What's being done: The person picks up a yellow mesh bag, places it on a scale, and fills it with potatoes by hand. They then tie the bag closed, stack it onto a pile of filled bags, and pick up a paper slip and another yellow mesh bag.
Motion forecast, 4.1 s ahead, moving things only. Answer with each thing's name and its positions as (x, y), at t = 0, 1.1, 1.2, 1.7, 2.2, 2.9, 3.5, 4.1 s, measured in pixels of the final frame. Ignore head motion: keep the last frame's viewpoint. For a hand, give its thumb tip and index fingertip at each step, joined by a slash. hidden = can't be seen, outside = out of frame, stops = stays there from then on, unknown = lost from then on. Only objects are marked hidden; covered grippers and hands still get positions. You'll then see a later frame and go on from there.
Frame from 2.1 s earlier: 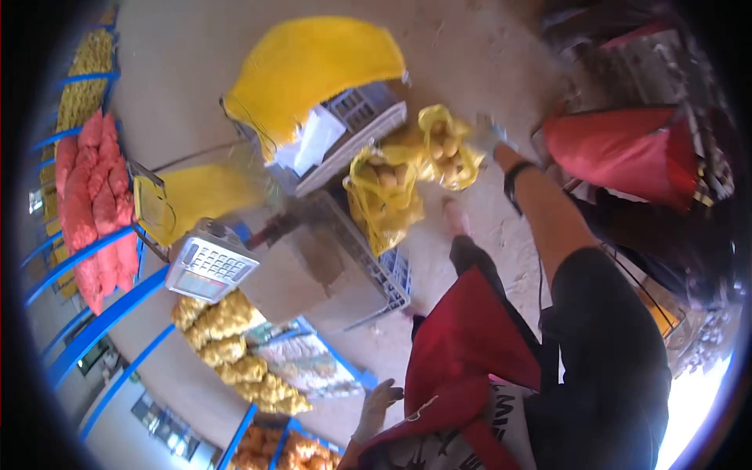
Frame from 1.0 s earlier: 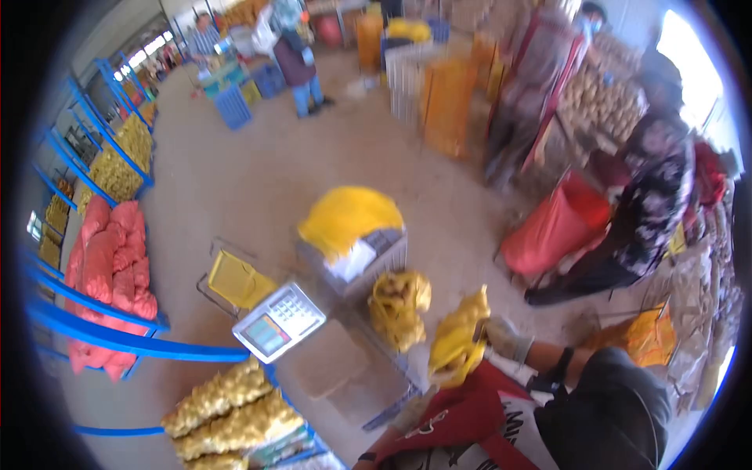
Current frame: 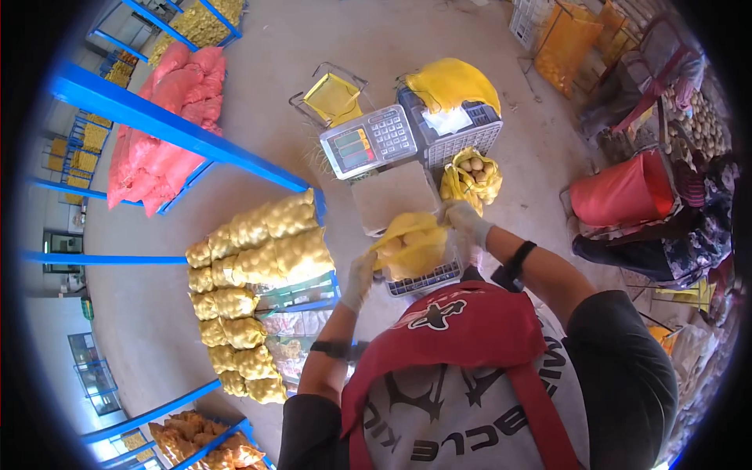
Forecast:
yellow mesh bag of potatoes: (411, 247) (411, 235) (411, 235) (411, 235) (425, 225) (410, 234) stops
large oblong potato: hidden hidden hidden hidden hidden (399, 209) (443, 176) (406, 167)
left hand: (371, 251)/(382, 257) (331, 284)/(342, 287) (335, 324)/(345, 327) (348, 361)/(356, 363) (397, 201)/(384, 186) (361, 189)/(352, 181) (329, 243)/(326, 241) (332, 270)/(331, 268)
right hand: (445, 217)/(438, 219) (554, 277)/(553, 281) (558, 272)/(555, 275) (553, 287)/(550, 291) (463, 209)/(453, 205) (405, 212)/(397, 201) (441, 149)/(427, 161) (403, 146)/(396, 151)

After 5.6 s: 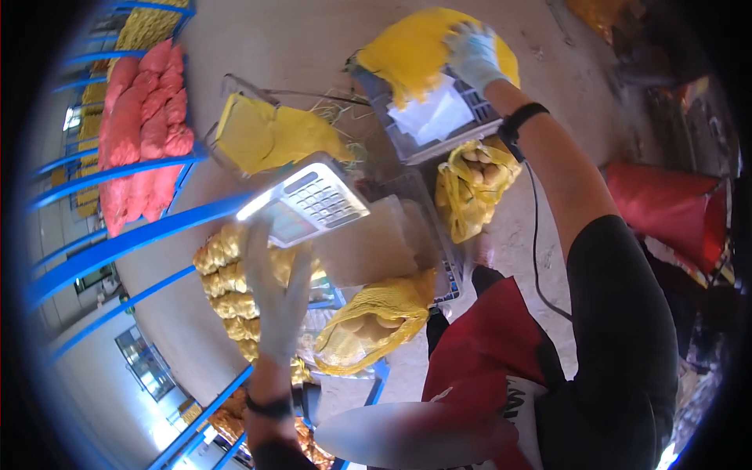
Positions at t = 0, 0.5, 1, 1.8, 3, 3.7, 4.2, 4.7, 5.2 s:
yellow mesh bag of potatoes: (370, 323) (370, 323) (370, 323) (370, 323) (370, 323) (375, 321) (373, 338) (379, 316) (394, 319)
stack of empty yellow mesh bags: (429, 49) (433, 52) (422, 53) (430, 65) (429, 69) (407, 77) stops
white paper slip: hidden (438, 96) (419, 117) (430, 118) (479, 159) (350, 345) (351, 352) hidden hidden
left hand: (304, 251)/(272, 220) (371, 25)/(373, 8) (372, 50)/(380, 26) (398, 95)/(399, 76) (422, 96)/(403, 83) (324, 345)/(317, 337) (298, 351)/(304, 343) (344, 325)/(360, 314) (385, 358)/(387, 355)
right hand: (449, 52)/(445, 41) (448, 152)/(424, 138) (430, 140)/(409, 105) (445, 133)/(432, 101) (495, 154)/(501, 139) (369, 355)/(363, 345) (432, 355)/(432, 343) (416, 449)/(429, 454) (382, 284)/(383, 280)

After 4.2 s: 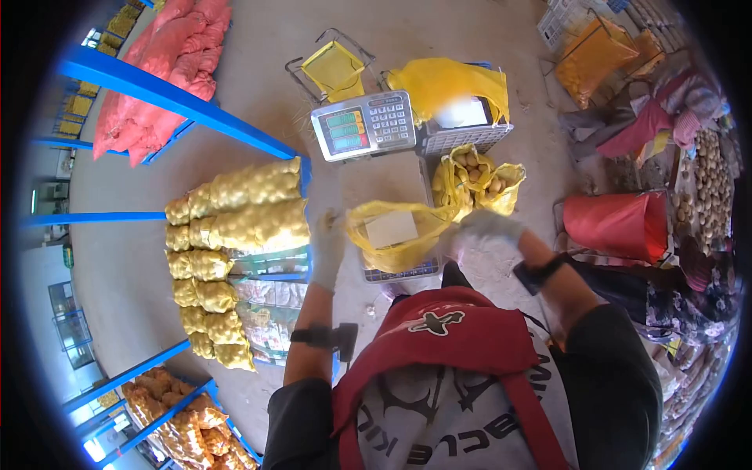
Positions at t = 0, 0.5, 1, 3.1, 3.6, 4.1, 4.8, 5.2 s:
yellow mesh bag of potatoes: (397, 237) (393, 237) (403, 247) (414, 237) (417, 250) (393, 242) (376, 260) (388, 283)
left hand: (342, 216)/(341, 220) (371, 225)/(393, 211) (398, 268)/(398, 269) (402, 226)/(409, 233) (415, 242)/(415, 246) (406, 224)/(419, 231) (399, 259)/(410, 260) (396, 297)/(408, 300)
right hand: (462, 230)/(460, 224) (493, 238)/(500, 254) (411, 197)/(411, 196) (425, 289)/(422, 287) (384, 242)/(380, 237) (442, 254)/(437, 254) (411, 261)/(409, 248) (394, 329)/(392, 322)

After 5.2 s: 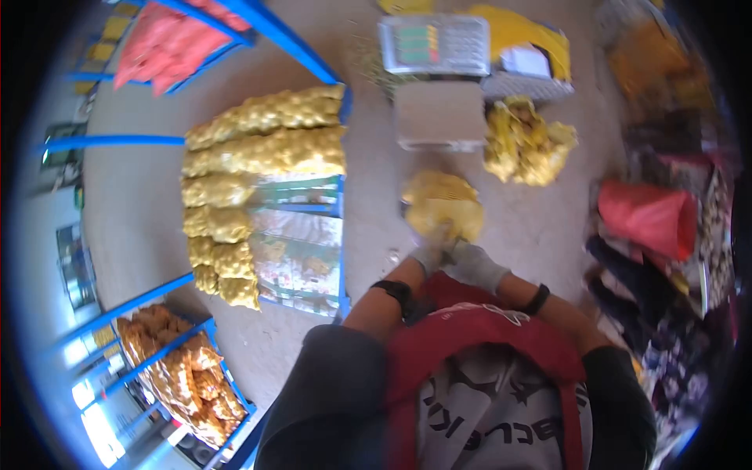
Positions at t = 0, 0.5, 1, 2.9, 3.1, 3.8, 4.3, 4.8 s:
yellow mesh bag of potatoes: (443, 208) (421, 233) (356, 239) (315, 193) stops
yellow mesh bag of potatoes: (545, 154) (545, 154) (545, 154) (545, 154) (552, 148) (562, 177) (526, 215) (456, 160)
left hand: (449, 226)/(462, 232) (405, 268)/(409, 276) (316, 249)/(320, 241) (345, 299)/(344, 299) (411, 252)/(409, 258) (540, 172)/(525, 179) (497, 223)/(494, 220) (416, 154)/(415, 171)
right hand: (447, 260)/(445, 252) (444, 197)/(444, 194) (395, 209)/(382, 214) (559, 143)/(578, 156) (564, 139)/(567, 144) (586, 206)/(584, 200) (584, 240)/(586, 234) (520, 165)/(511, 155)

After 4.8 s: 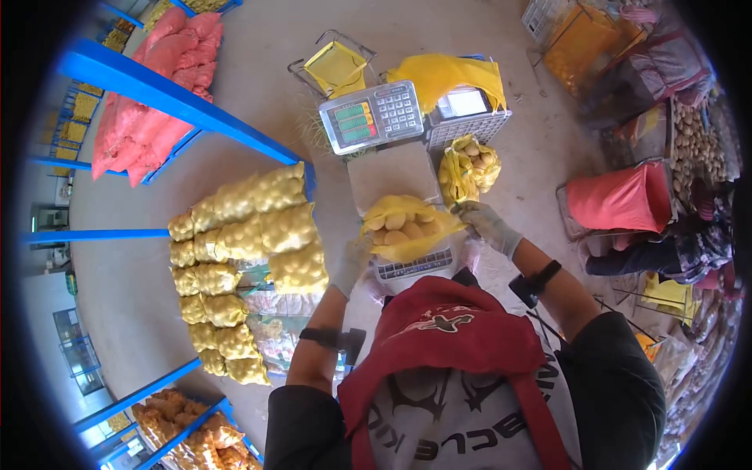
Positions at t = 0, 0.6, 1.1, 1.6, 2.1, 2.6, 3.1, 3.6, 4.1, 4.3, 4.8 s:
yellow mesh bag of potatoes: (408, 229) (398, 230) (396, 227) (370, 212) (377, 208) (371, 210) (359, 207) (347, 207) (282, 197) stops
potato: hidden hidden hidden hidden (385, 208) (301, 65) hidden hidden hidden hidden hidden
potato: hidden hidden hidden hidden hidden hidden hidden hidden (333, 213) (324, 201) (319, 198)
left hand: (371, 233)/(375, 246) (323, 230)/(326, 232) (361, 218)/(360, 225) (347, 213)/(356, 218) (351, 206)/(359, 209) (359, 225)/(358, 220) (356, 219)/(358, 212) (349, 229)/(352, 220) (320, 192)/(343, 192) (323, 192)/(339, 176) (312, 201)/(335, 174)
right hand: (462, 220)/(453, 212) (493, 176)/(486, 164) (391, 228)/(383, 225) (373, 215)/(381, 202) (376, 195)/(388, 183) (336, 153)/(335, 146) (385, 246)/(383, 233) (376, 248)/(375, 240) (340, 228)/(325, 188) (338, 219)/(327, 174) (345, 225)/(326, 175)

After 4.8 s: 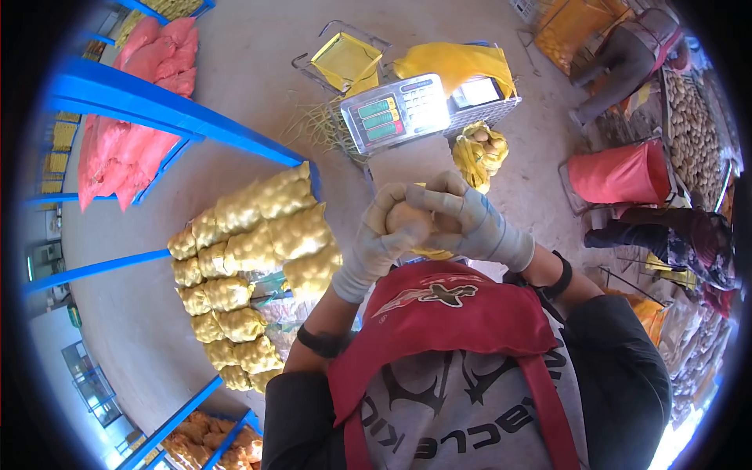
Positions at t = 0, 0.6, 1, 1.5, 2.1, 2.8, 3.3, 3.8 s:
yellow mesh bag of potatoes: (431, 249) (431, 249) (431, 249) (431, 249) (431, 249) (422, 219) (427, 217) (419, 219)
potato: (408, 221) (398, 222) (415, 224) (406, 220) (377, 236) (397, 267) stops
potato: (447, 221) (438, 219) (456, 223) (481, 229) (462, 182) hidden hidden hidden
left hand: (408, 227)/(416, 191) (385, 217)/(402, 194) (413, 213)/(419, 193) (371, 187)/(417, 188) (363, 212)/(379, 207) (407, 236)/(410, 246) (404, 248)/(407, 244) (408, 256)/(409, 248)
right hand: (431, 244)/(414, 194) (419, 240)/(405, 192) (435, 243)/(425, 202) (509, 176)/(457, 165) (475, 154)/(453, 164) (423, 230)/(420, 224) (423, 215)/(423, 199) (408, 234)/(403, 214)

